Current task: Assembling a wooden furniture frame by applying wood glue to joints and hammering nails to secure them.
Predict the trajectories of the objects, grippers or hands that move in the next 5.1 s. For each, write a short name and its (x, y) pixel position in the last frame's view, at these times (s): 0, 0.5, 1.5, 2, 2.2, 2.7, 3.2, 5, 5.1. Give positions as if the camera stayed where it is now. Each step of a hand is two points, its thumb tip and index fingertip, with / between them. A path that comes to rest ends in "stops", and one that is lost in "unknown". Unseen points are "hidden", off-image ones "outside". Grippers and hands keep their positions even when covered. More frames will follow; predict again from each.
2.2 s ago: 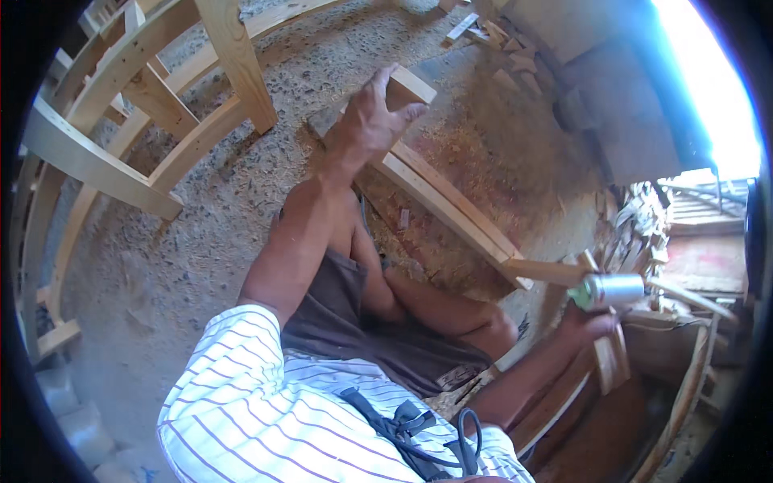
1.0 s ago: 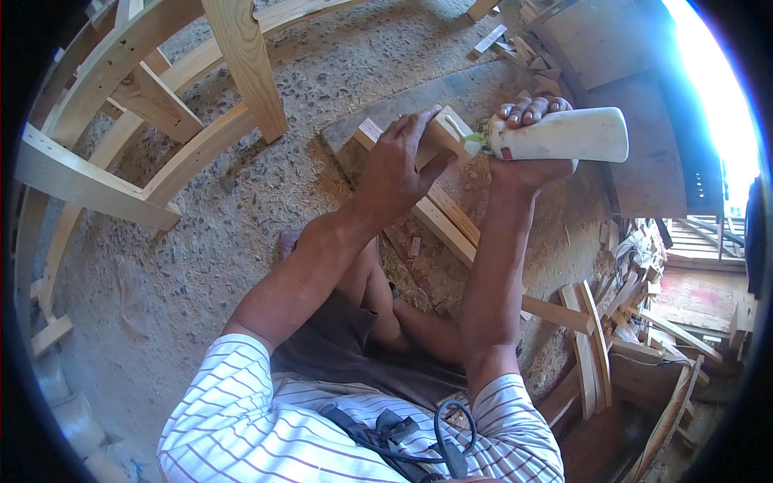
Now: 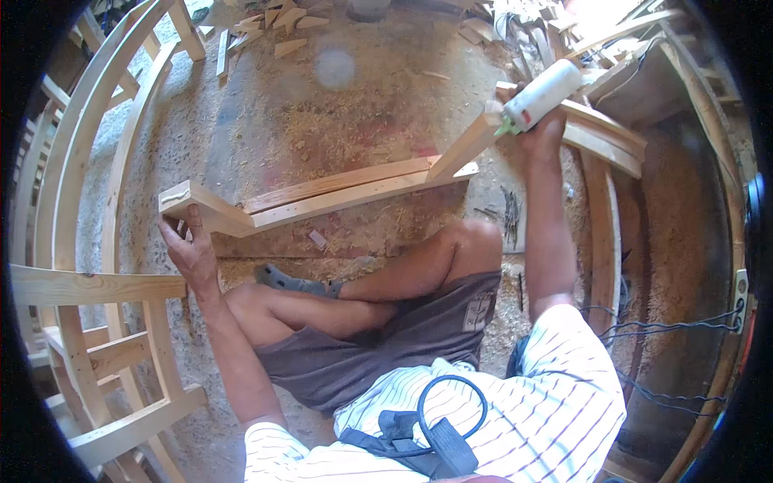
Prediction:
white glue bottle: (540, 97) (546, 84) (550, 196) (541, 294) (557, 288) (548, 295) stops
long wooden rail: (338, 182) (338, 182) (338, 182) (338, 182) (339, 175) (321, 11) (436, 41) (263, 122) (264, 121)
left hand: (194, 206)/(169, 203) (195, 204)/(168, 202) (165, 226)/(134, 233) (337, 185)/(318, 172) (341, 179)/(322, 163) (316, 52)/(297, 52) (219, 252)/(221, 232) (198, 184)/(189, 159) (199, 185)/(189, 158)
right hand: (551, 91)/(533, 82) (557, 77)/(540, 67) (560, 187)/(546, 188) (541, 300)/(555, 301) (549, 285)/(567, 280) (466, 177)/(481, 142) (422, 36)/outside (325, 139)/(260, 98) (326, 139)/(260, 98)

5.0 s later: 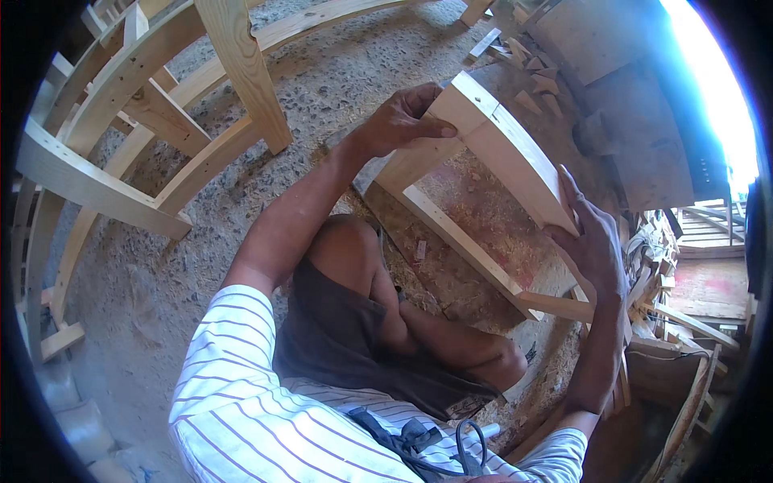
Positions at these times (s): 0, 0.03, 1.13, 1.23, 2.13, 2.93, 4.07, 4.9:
long wooden rail: (531, 169) (532, 170) (514, 168) (511, 170) (516, 151) (507, 170) (510, 162) (513, 187)
long steel nail: hidden hidden hidden hidden hidden (552, 358) (521, 365) (542, 364)
left hand: (449, 133)/(459, 106) (448, 134)/(459, 105) (348, 65)/(367, 59) (341, 57)/(360, 50) (332, 37)/(348, 32) (330, 58)/(352, 48) (337, 54)/(358, 47) (339, 73)/(352, 64)
right hand: (549, 234)/(562, 168) (549, 234)/(561, 168) (539, 381)/(541, 379) (520, 378)/(521, 379) (523, 364)/(523, 362) (566, 354)/(562, 352) (526, 364)/(526, 368) (541, 366)/(537, 366)

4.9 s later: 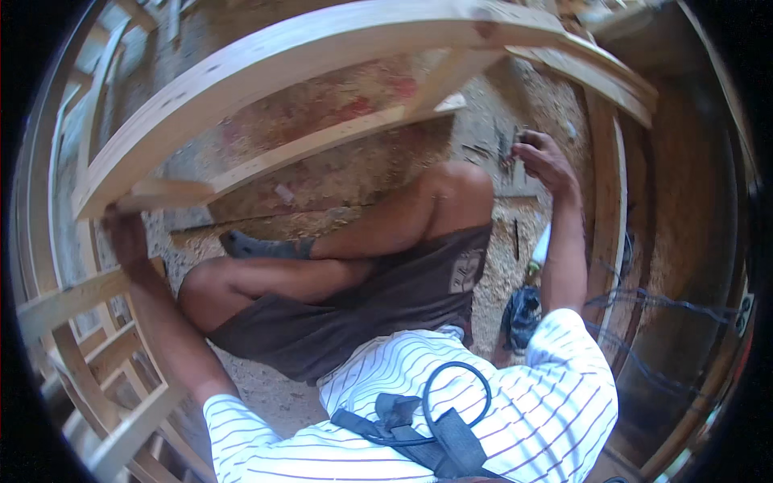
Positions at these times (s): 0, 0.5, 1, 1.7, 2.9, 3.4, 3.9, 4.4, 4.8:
long wooden rail: (296, 51) (196, 109) (180, 116) (195, 90) (236, 57) (220, 61) (216, 70) (216, 67) (199, 86)
claw hammer with red handle: hidden hidden hidden hidden hidden hidden (114, 317) hidden (53, 221)
long steel nail: (515, 142) (60, 241) (54, 248) stops
long steel nail: hidden (57, 210) (62, 205) (67, 199) (58, 205) stops
left hand: (108, 212)/(109, 192) (135, 189)/(125, 167) (131, 184)/(127, 158) (136, 175)/(128, 148) (130, 164)/(123, 136) (130, 165)/(123, 136) (129, 173)/(126, 144) (131, 165)/(127, 137) (135, 176)/(129, 149)
right hand: (515, 146)/(513, 149) (88, 165)/(93, 147) (66, 186)/(65, 171) (87, 143)/(88, 130) (520, 187)/(531, 169) (528, 248)/(544, 237) (462, 92)/outside unknown

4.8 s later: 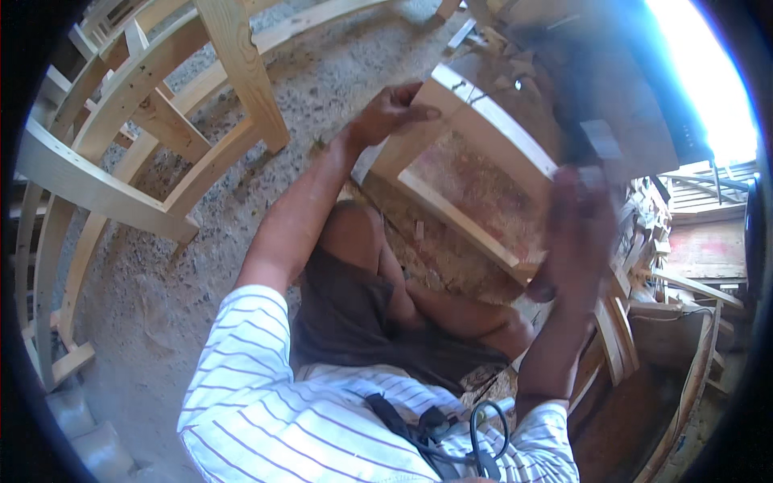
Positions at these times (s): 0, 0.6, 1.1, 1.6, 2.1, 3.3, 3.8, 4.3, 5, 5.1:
long wooden rail: (531, 163) (553, 175) (547, 174) (541, 171) (562, 189) (561, 182) (559, 181) (568, 180) (539, 180) (557, 182)
claw hammer with red handle: (577, 169) (726, 269) (714, 231) (589, 142) (521, 146) (719, 261) (732, 262) (748, 265) (563, 168) (616, 185)
left hand: (436, 117)/(444, 97) (445, 114)/(453, 94) (444, 114)/(452, 95) (444, 113)/(452, 93) (443, 116)/(451, 99) (460, 123)/(463, 92) (455, 121)/(458, 91) (463, 121)/(468, 89) (444, 123)/(448, 93) (455, 122)/(460, 95)
right hand: (574, 190)/(592, 160) (520, 183)/(530, 155) (584, 195)/(601, 164) (554, 184)/(564, 146) (540, 177)/(554, 135) (709, 231)/(712, 219) (730, 244)/(727, 230) (719, 236)/(718, 219) (555, 196)/(568, 154) (579, 224)/(594, 191)

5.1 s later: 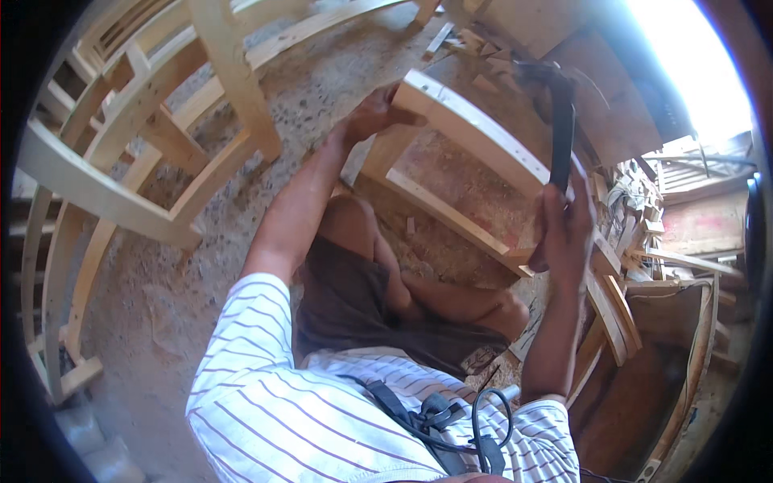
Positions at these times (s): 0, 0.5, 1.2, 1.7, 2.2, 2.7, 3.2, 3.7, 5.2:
wooden frame with two posts: (449, 214) (469, 224) (473, 213) (485, 134) (480, 211) (477, 212) (471, 210) stops
long wooden rail: (517, 163) (514, 183) (528, 206) (605, 130) (532, 154) (542, 163) (509, 140) (506, 139) (541, 177)
claw hammer with red handle: (560, 151) (431, 289) (429, 300) stops
long steel nail: hidden hidden hidden hidden hidden hidden hidden (521, 325) (499, 134)
left hand: (416, 123)/(419, 99) (400, 126)/(406, 110) (437, 217)/(411, 170) (477, 204)/(494, 158) (438, 131)/(454, 111) (433, 115)/(453, 96) (412, 115)/(443, 88) (420, 121)/(444, 97) (449, 157)/(460, 132)
right hand: (536, 193)/(547, 163) (422, 289)/(427, 276) (606, 220)/(591, 210) (603, 139)/(596, 122) (542, 174)/(539, 137) (570, 223)/(589, 201) (528, 324)/(530, 325) (531, 321)/(529, 322) (516, 134)/(526, 125)

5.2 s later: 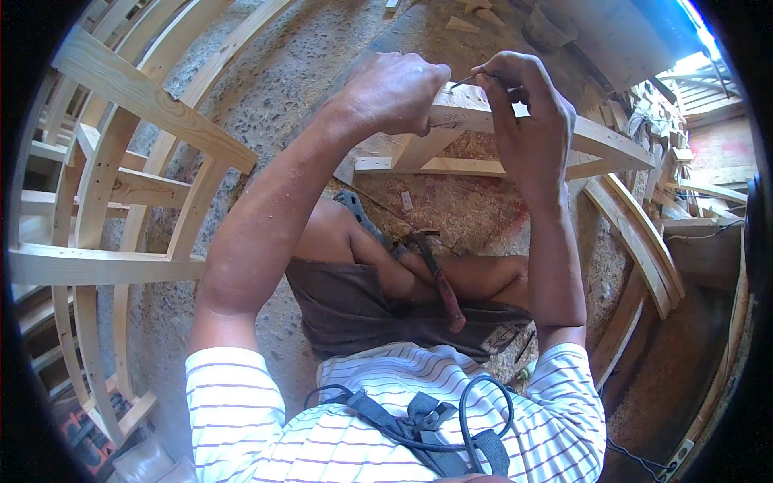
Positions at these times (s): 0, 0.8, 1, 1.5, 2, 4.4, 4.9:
long wooden rail: (543, 124) (558, 126) (532, 124) (520, 113) (517, 110) (527, 125) (515, 116)
claw hammer with red handle: (438, 280) (438, 280) (438, 280) (438, 280) (438, 280) (642, 179) (515, 120)
long steel nail: hidden hidden (495, 113) (491, 82) (489, 78) (474, 91) (474, 91)
left hand: (420, 121)/(426, 87) (419, 120)/(429, 87) (417, 120)/(425, 85) (415, 118)/(426, 81) (413, 112)/(425, 78) (425, 122)/(432, 85) (388, 120)/(392, 83)
right hand: (489, 75)/(498, 60) (469, 85)/(472, 70) (489, 76)/(491, 60) (520, 63)/(527, 53) (519, 64)/(523, 49) (670, 213)/(680, 217) (537, 134)/(544, 95)

